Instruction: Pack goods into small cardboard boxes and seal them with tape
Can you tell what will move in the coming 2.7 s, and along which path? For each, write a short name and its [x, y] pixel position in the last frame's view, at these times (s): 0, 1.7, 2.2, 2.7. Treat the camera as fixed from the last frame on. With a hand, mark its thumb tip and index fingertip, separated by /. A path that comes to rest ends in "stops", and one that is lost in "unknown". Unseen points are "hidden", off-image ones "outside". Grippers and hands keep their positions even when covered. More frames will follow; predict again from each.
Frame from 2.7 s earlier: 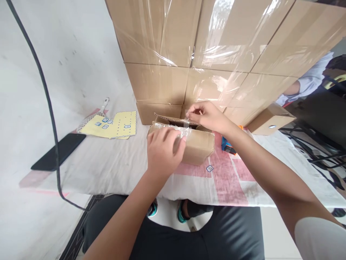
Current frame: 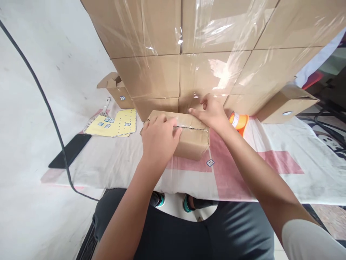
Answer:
small cardboard box: [178, 135] [174, 133] [171, 131] [169, 130]
small blue and white sticker: [210, 163] [221, 140] [210, 147] [208, 145]
strip of clear tape: [179, 124] [172, 120] stops
left hand: [178, 129]/[176, 130] [158, 125]/[155, 119] unknown
right hand: [191, 110]/[201, 104] [215, 144]/[214, 145] [209, 148]/[211, 146] [206, 144]/[209, 139]

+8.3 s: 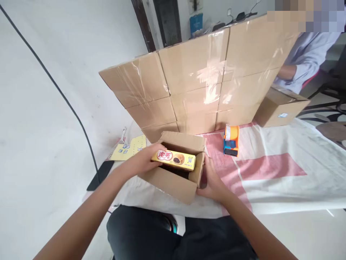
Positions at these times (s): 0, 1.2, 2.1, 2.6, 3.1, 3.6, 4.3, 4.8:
small cardboard box: hidden [183, 174] [175, 159] [176, 154] [169, 156] stops
orange and blue tape dispenser: [231, 141] [231, 141] [225, 143] [219, 148] [225, 146] [229, 142] [223, 150] [226, 143]
left hand: [162, 161]/[166, 152] [155, 171]/[146, 156] [183, 167]/[184, 155] [191, 158]/[185, 148] [220, 157]/[219, 158] [224, 161]/[221, 154] [225, 163]/[218, 162] [215, 164]/[208, 163]

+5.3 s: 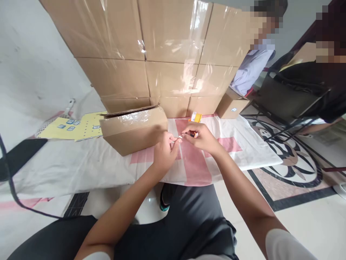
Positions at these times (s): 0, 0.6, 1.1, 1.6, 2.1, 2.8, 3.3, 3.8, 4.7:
small cardboard box: [135, 129] [135, 129] [138, 129] [142, 125] [146, 122] [206, 134] [245, 117] [229, 105] [229, 105]
strip of clear tape: [180, 136] [137, 111] [143, 111] [148, 111] hidden hidden hidden hidden hidden
left hand: [178, 140]/[172, 141] [134, 120]/[129, 120] [148, 125]/[148, 119] [151, 127]/[154, 121] [143, 131]/[159, 124] [148, 135]/[157, 130] [158, 131]/[159, 137] [150, 129]/[150, 134] [127, 134]/[123, 134]
right hand: [182, 135]/[184, 138] [146, 102]/[146, 106] [144, 111]/[144, 113] [148, 105]/[148, 103] [160, 145]/[162, 120] [217, 168]/[252, 143] [240, 127]/[273, 119] unknown

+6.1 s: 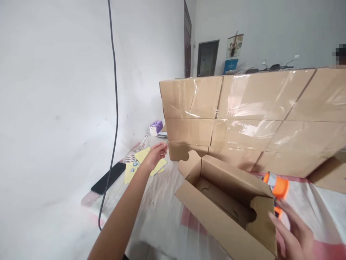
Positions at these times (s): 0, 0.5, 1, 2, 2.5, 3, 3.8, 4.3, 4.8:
small cardboard box: [227, 202] [203, 192] [189, 196] [183, 174] [185, 181] [194, 192] [209, 201] [212, 189] [200, 188]
orange and blue tape dispenser: [276, 191] [276, 191] [276, 191] [276, 191] [276, 191] [276, 191] [276, 191] [266, 192] [324, 207]
purple tissue pack: [156, 128] [157, 130] [158, 134] [273, 236] [273, 236] hidden hidden hidden hidden

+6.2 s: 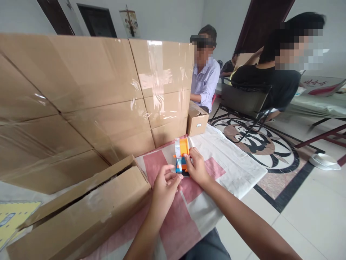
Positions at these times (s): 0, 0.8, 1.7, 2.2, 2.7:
orange and blue tape dispenser: [182, 156] [190, 151] [185, 155] [186, 156] [187, 158]
left hand: [181, 173]/[176, 169] [176, 173]/[175, 180] [186, 174]/[178, 170] [186, 177]/[180, 178] [187, 178]/[180, 181]
right hand: [186, 153]/[188, 161] [195, 149]/[193, 154] [188, 149]/[194, 159] [191, 146]/[196, 159] [191, 145]/[197, 159]

